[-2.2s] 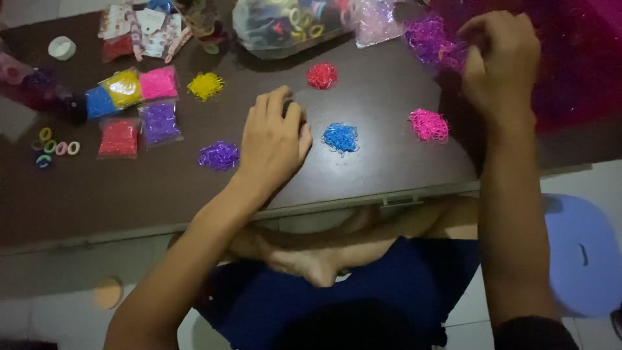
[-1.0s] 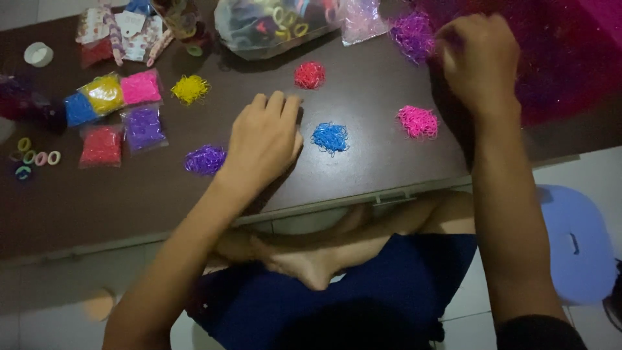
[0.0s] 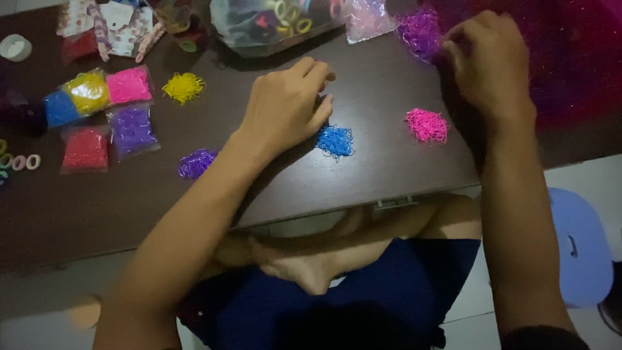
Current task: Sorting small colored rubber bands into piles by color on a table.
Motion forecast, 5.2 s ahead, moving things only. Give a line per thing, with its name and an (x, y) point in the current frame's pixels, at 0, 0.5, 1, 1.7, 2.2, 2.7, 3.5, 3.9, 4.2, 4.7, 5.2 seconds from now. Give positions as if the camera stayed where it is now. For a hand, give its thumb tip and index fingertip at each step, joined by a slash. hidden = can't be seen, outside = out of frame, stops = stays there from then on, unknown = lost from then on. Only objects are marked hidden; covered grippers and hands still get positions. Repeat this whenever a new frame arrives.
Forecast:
small pink rubber band: hidden hidden hidden hidden hidden hidden hidden (434, 53) (413, 97) hidden hidden
left hand: (325, 93)/(327, 75) (326, 97)/(328, 77) (326, 97)/(328, 79) (329, 90)/(332, 70) (322, 75)/(323, 68) (307, 71)/(304, 66) (309, 72)/(305, 66) (308, 73)/(305, 68) (306, 71)/(304, 68) (345, 125)/(348, 98) (352, 157)/(350, 148)
right hand: (450, 46)/(450, 44) (447, 48)/(454, 39) (434, 54)/(432, 47) (399, 53)/(399, 51) (407, 40)/(407, 39) (471, 55)/(459, 46) (454, 45)/(450, 33) (441, 59)/(438, 47) (437, 96)/(415, 89) (458, 48)/(440, 42) (454, 34)/(443, 22)

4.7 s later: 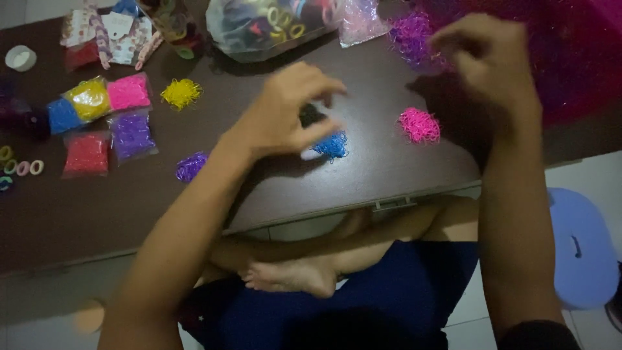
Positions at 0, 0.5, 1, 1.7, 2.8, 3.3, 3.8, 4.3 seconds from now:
left hand: (341, 122)/(344, 95) (349, 154)/(347, 145) (335, 76)/(324, 61) (301, 49)/(295, 35) (343, 99)/(346, 77) (335, 111)/(330, 112) (323, 130)/(322, 126) (325, 121)/(325, 113)
right hand: (453, 45)/(434, 39) (449, 32)/(437, 21) (464, 48)/(435, 33) (487, 84)/(467, 65) (394, 92)/(388, 83) (398, 56)/(395, 48) (436, 60)/(427, 47) (425, 71)/(426, 56)

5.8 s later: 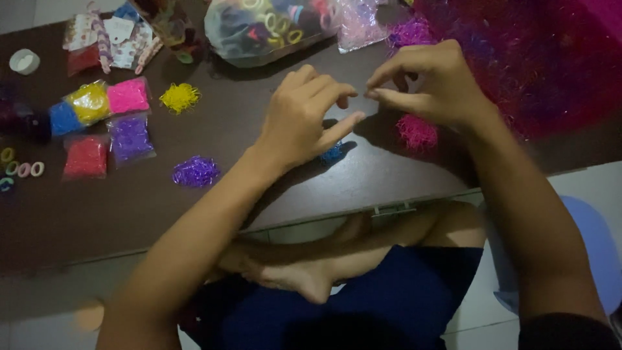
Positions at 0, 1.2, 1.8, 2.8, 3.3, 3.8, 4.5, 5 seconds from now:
small purple rubber band: (366, 94) (198, 156) hidden hidden hidden hidden hidden hidden
left hand: (357, 114)/(354, 94) (192, 161)/(194, 153) (215, 171)/(210, 158) (294, 82)/(288, 70) (306, 103)/(304, 95) stops
right hand: (370, 98)/(371, 87) (408, 42)/(406, 40) (431, 43)/(412, 41) (456, 56)/(438, 46) (436, 54)/(436, 41) (446, 51)/(443, 35) (439, 40)/(433, 24) (431, 51)/(426, 35)

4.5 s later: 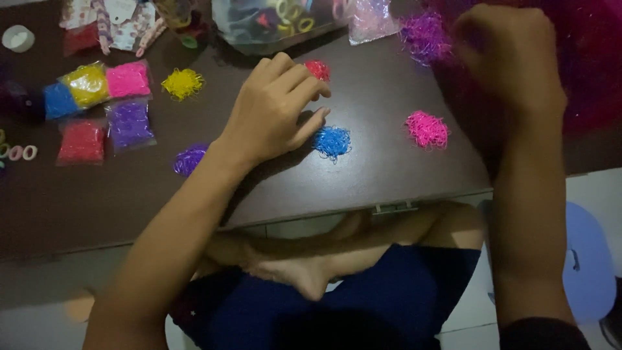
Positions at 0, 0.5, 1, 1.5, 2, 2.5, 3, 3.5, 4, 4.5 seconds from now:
small red rubber band: hidden hidden hidden hidden hidden hidden hidden hidden (397, 69) (366, 74)
left hand: (323, 104)/(323, 92) (324, 101)/(324, 89) (347, 100)/(352, 70) (298, 74)/(305, 69) (165, 75)/(158, 68) (278, 76)/(271, 72) (297, 63)/(298, 56) (326, 65)/(338, 45) (343, 75)/(350, 53) (355, 74)/(359, 71)
right hand: (461, 40)/(456, 23) (452, 50)/(447, 33) (365, 89)/(372, 91) (365, 81)/(375, 75) (461, 36)/(452, 28) (433, 49)/(433, 38) (458, 45)/(448, 33) (439, 77)/(427, 64) (406, 71)/(406, 62) (376, 80)/(381, 68)

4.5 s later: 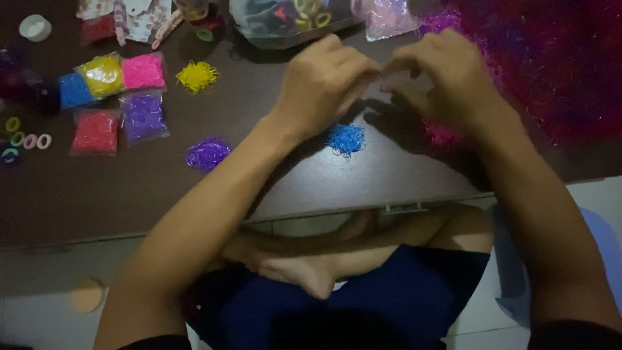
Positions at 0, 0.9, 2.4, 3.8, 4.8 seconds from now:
left hand: (370, 72)/(374, 69) (323, 50)/(327, 38) (333, 58)/(335, 45) (372, 99)/(362, 84) (362, 96)/(357, 83)
right hand: (389, 80)/(395, 67) (458, 38)/(451, 27) (477, 43)/(462, 31) (501, 24)/outside (520, 58)/(479, 30)

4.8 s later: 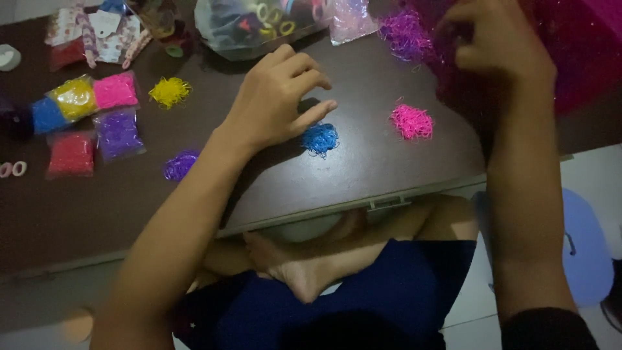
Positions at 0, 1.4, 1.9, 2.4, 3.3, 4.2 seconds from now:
right hand: (478, 51)/(438, 28) (437, 53)/(439, 45) (450, 43)/(438, 37) (451, 67)/(444, 59) (444, 66)/(445, 58) (448, 53)/(450, 50)

